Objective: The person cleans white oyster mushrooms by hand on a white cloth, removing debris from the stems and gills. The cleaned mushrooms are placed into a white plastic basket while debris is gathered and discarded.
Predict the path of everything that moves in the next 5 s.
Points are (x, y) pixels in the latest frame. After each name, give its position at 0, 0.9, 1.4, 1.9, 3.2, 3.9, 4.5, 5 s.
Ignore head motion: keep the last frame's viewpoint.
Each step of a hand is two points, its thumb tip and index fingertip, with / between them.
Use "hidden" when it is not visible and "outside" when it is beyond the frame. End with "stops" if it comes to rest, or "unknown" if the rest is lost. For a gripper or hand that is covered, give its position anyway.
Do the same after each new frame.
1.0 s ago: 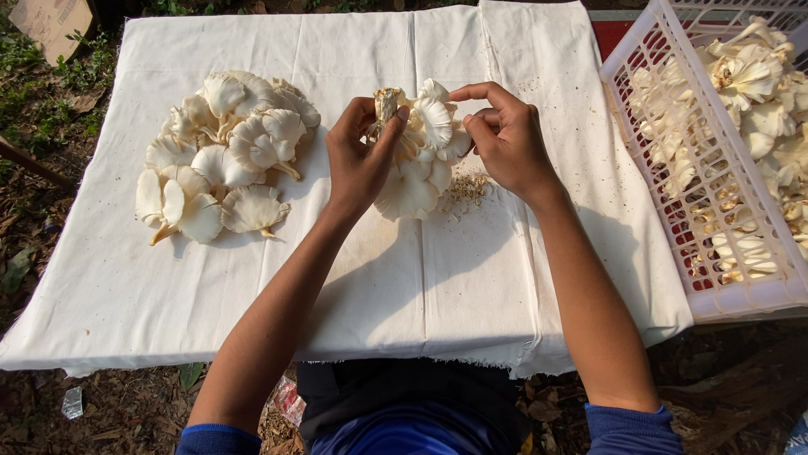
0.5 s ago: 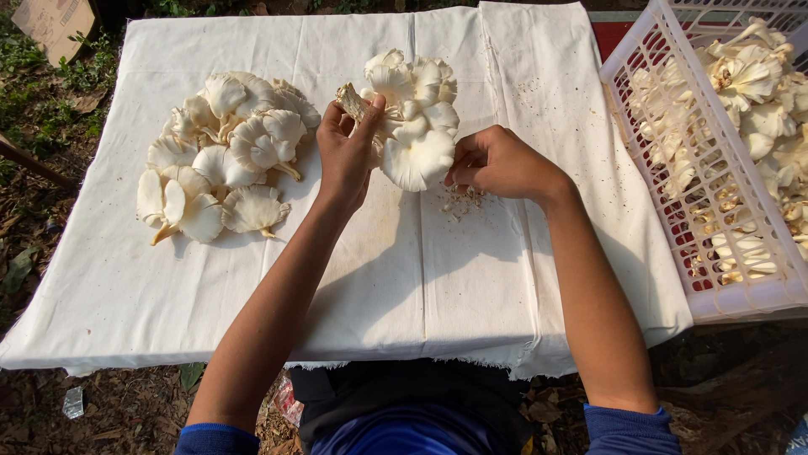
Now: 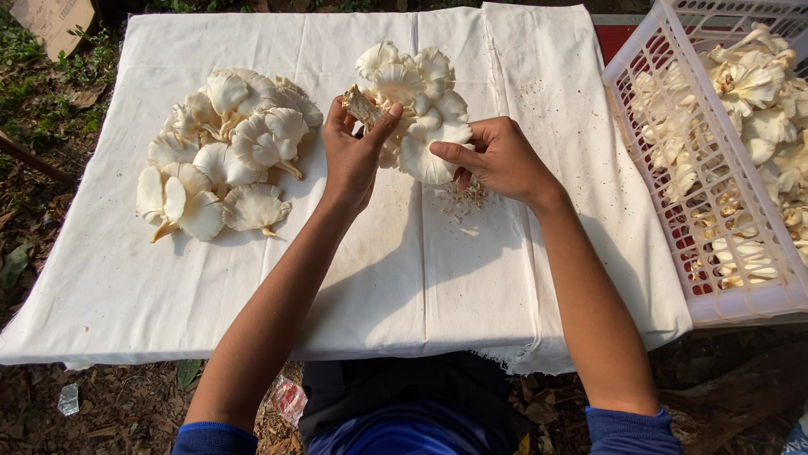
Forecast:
left hand: (402, 105)/(375, 98) (404, 126)/(382, 107) (425, 139)/(392, 108) (414, 143)/(388, 109) (424, 138)/(392, 112) (412, 130)/(378, 107) stops
right hand: (435, 153)/(445, 165) (467, 116)/(436, 127) (460, 137)/(437, 123) (455, 113)/(451, 102) (440, 146)/(427, 148) (431, 167)/(433, 157) (428, 168)/(430, 156) (417, 164)/(413, 149)

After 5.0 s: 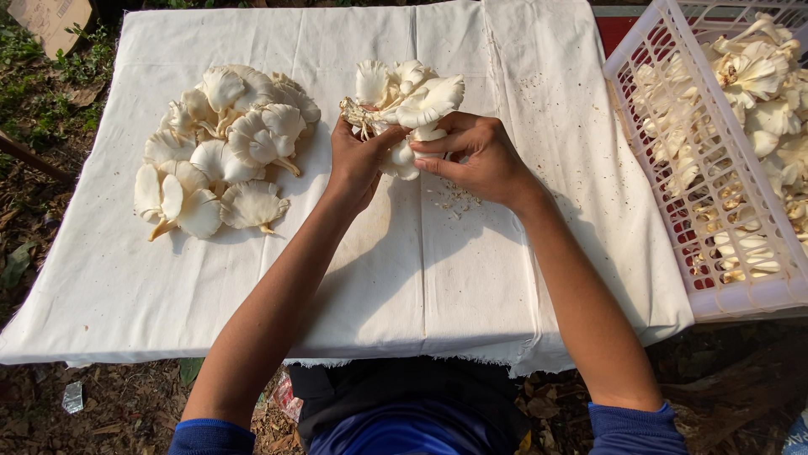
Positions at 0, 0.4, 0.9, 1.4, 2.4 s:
left hand: (407, 122)/(377, 106) (401, 121)/(371, 103) (402, 118)/(371, 100) (391, 110)/(361, 98) (408, 130)/(377, 108)
right hand: (414, 161)/(410, 146) (423, 160)/(426, 134) (428, 160)/(444, 156) (422, 178)/(426, 174) (439, 178)/(444, 163)

